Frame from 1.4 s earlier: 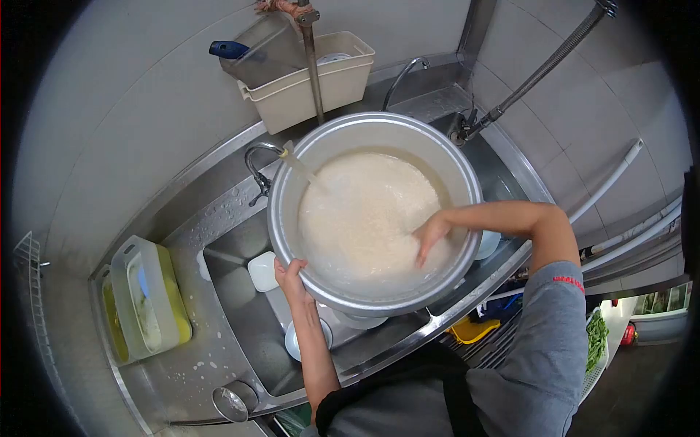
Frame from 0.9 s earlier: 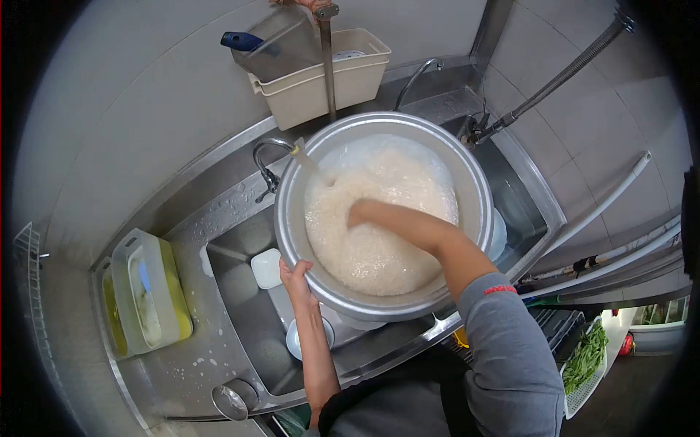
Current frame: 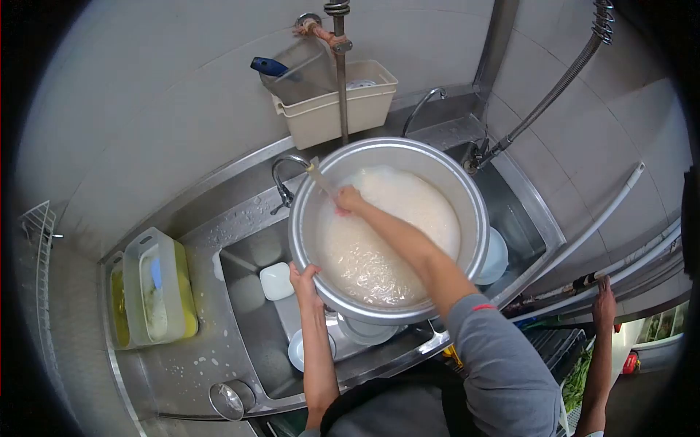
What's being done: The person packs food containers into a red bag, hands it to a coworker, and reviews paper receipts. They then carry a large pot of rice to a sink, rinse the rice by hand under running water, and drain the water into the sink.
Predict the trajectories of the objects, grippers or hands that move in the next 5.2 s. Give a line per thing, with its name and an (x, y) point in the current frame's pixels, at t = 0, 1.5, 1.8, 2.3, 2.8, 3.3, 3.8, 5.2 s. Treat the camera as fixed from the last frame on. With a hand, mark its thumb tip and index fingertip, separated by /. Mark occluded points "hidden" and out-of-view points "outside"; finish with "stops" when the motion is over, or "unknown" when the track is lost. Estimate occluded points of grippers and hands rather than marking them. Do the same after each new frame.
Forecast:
large metal pot of rice: (388, 229) (382, 232) (382, 232) (384, 232) (385, 232) (385, 231) (392, 243) (465, 375)
left hand: (316, 267)/(306, 255) (314, 269)/(305, 258) (314, 269)/(305, 257) (315, 269)/(305, 255) (314, 267)/(305, 256) (315, 268)/(303, 255) (299, 227)/(296, 222) (361, 316)/(374, 317)
right hand: (336, 198)/(335, 202) (389, 279)/(394, 270) (396, 290)/(398, 288) (331, 200)/(329, 198) (269, 225)/(267, 221) (317, 188)/(326, 183) (477, 231)/(475, 222) (577, 377)/(576, 360)

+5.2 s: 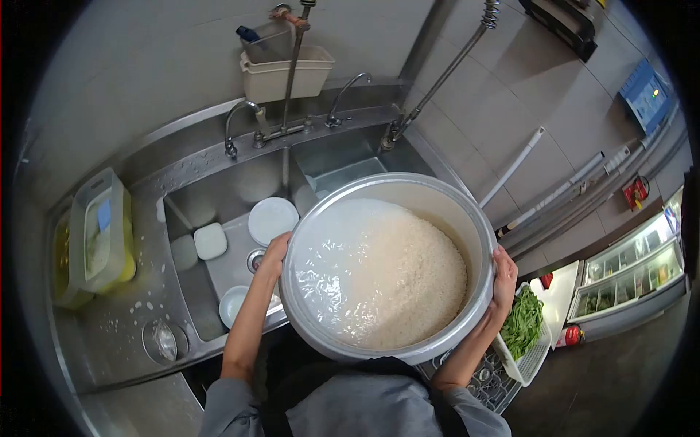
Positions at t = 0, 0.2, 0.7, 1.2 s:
left hand: (291, 231)/(301, 236) (291, 230)/(300, 236) (289, 225)/(292, 230) (283, 224)/(283, 227)

